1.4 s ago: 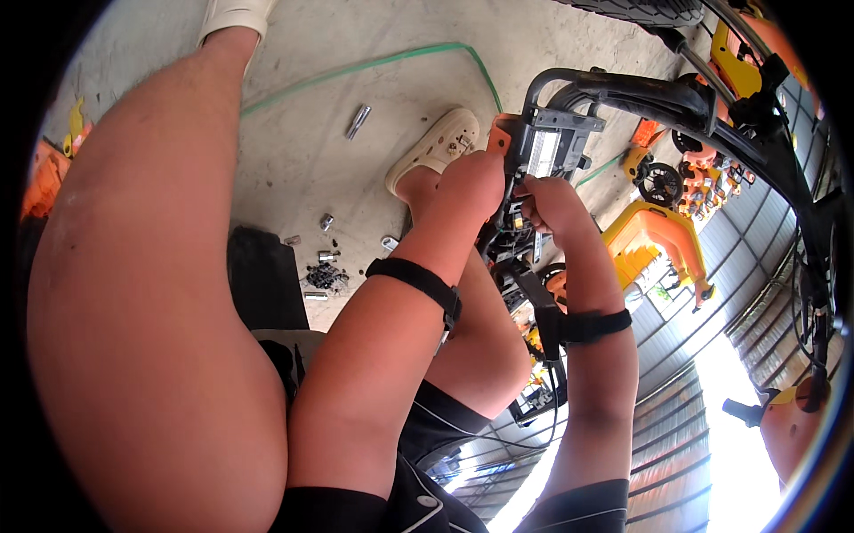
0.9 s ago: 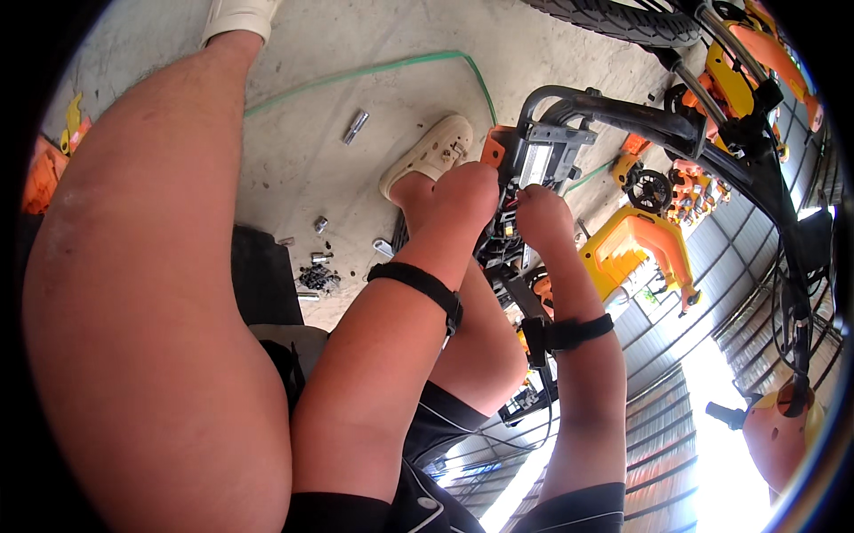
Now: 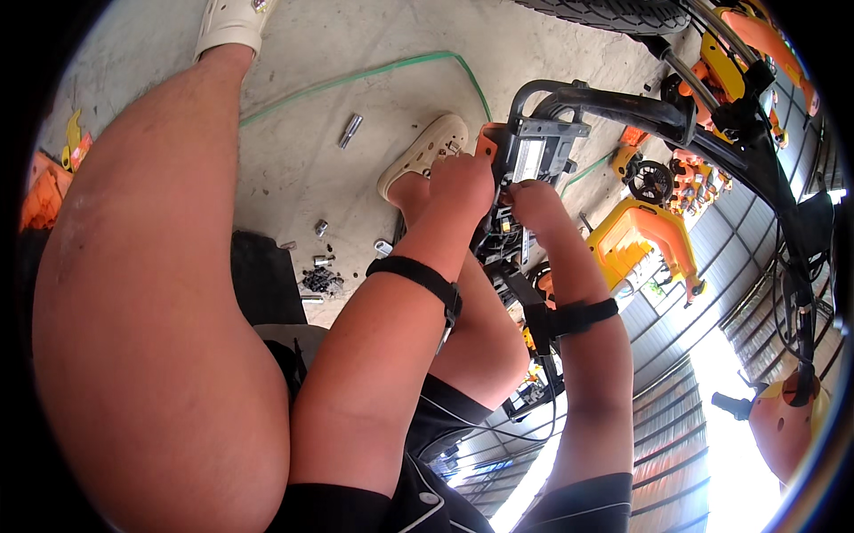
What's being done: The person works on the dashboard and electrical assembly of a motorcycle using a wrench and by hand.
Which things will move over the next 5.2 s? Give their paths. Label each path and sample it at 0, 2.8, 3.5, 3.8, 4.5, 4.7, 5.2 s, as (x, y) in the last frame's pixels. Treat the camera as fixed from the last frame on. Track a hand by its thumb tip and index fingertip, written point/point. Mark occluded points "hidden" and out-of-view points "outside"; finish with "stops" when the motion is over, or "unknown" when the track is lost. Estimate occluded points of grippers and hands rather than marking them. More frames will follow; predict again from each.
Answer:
left hand: (477, 192)/(476, 174) (481, 158)/(479, 162) (471, 181)/(473, 180) (476, 188)/(480, 178) (474, 180)/(472, 173) (477, 187)/(475, 181) (474, 178)/(475, 174)

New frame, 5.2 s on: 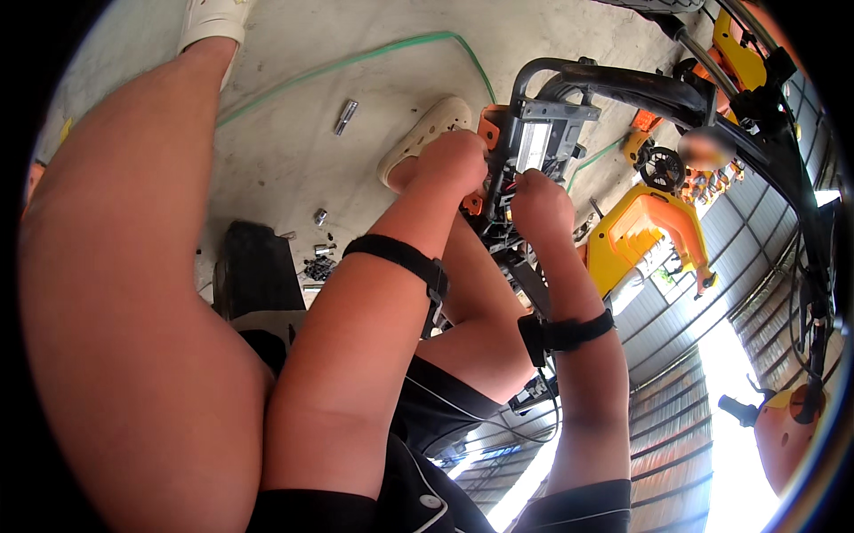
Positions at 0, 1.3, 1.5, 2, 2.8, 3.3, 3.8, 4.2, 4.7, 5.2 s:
left hand: (479, 164)/(480, 160) (483, 169)/(481, 165) (483, 169)/(483, 165) (485, 153)/(482, 153) (481, 165)/(482, 155) (484, 168)/(482, 165) (481, 158)/(483, 156) (484, 143)/(486, 145) (477, 158)/(479, 155) (481, 168)/(482, 161)
right hand: (520, 181)/(524, 189) (524, 173)/(509, 184) (521, 174)/(510, 189) (521, 177)/(521, 189) (522, 172)/(507, 186) (521, 173)/(508, 189) (522, 176)/(523, 188) (517, 180)/(522, 189) (532, 188)/(530, 188) (520, 172)/(511, 190)

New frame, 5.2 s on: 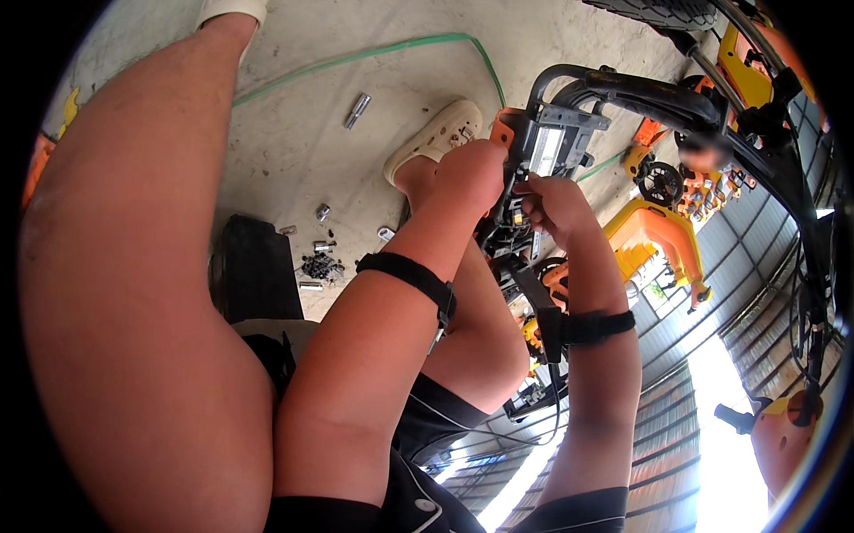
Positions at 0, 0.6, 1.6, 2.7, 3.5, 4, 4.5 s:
left hand: (493, 171)/(494, 164) (495, 178)/(492, 170) (494, 157)/(495, 158) (491, 174)/(494, 164) (495, 173)/(496, 163) (498, 172)/(498, 164) (503, 145)/(501, 146)
right hand: (531, 177)/(521, 194) (540, 198)/(541, 194) (531, 181)/(536, 192) (532, 191)/(534, 192) stops

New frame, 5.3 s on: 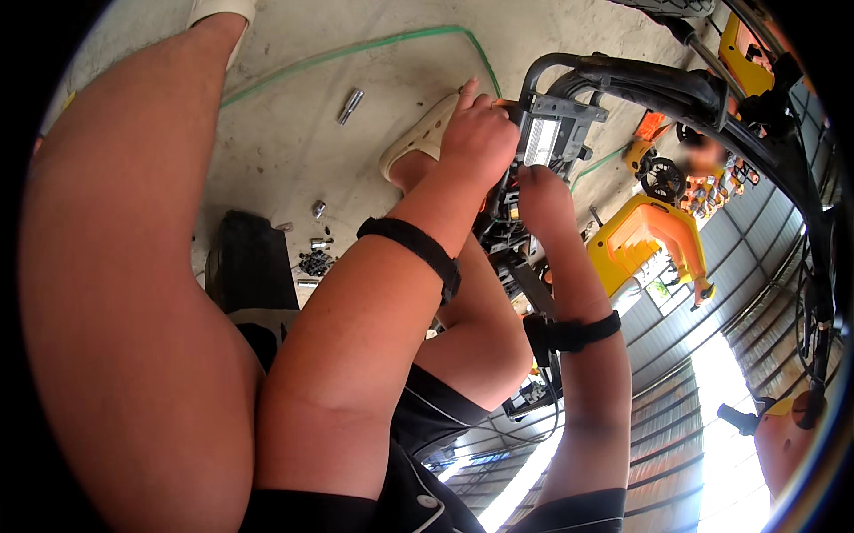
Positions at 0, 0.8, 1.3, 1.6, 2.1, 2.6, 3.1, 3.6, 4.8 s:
left hand: (498, 134)/(495, 139) (492, 151)/(490, 153) (490, 157)/(490, 159) (489, 162)/(490, 158) (490, 163)/(492, 159) (491, 162)/(490, 160) (488, 167)/(489, 165) (489, 165)/(489, 164) (493, 174)/(487, 182)

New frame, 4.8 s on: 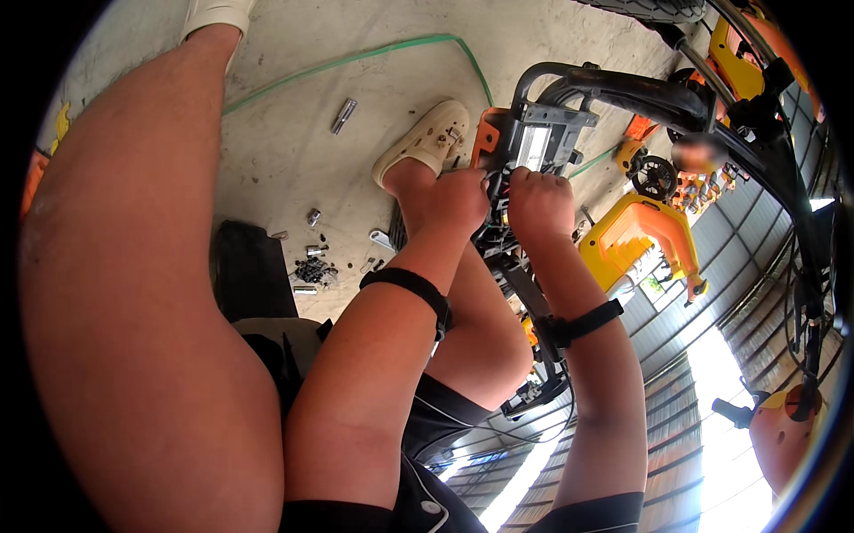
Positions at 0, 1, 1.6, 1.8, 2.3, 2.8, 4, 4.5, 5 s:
left hand: (484, 181)/(479, 188) (474, 159)/(472, 157) (476, 173)/(478, 167) (475, 171)/(476, 168) (482, 150)/(480, 154) (494, 133)/(489, 135) (477, 180)/(481, 167) (480, 182)/(485, 169) (472, 166)/(474, 162)
right hand: (524, 191)/(526, 188) (522, 191)/(525, 187) (519, 187)/(524, 189) (519, 188)/(524, 189) (522, 189)/(523, 189) (519, 188)/(523, 185) (514, 175)/(505, 193) (514, 189)/(520, 191) (517, 189)/(524, 191)

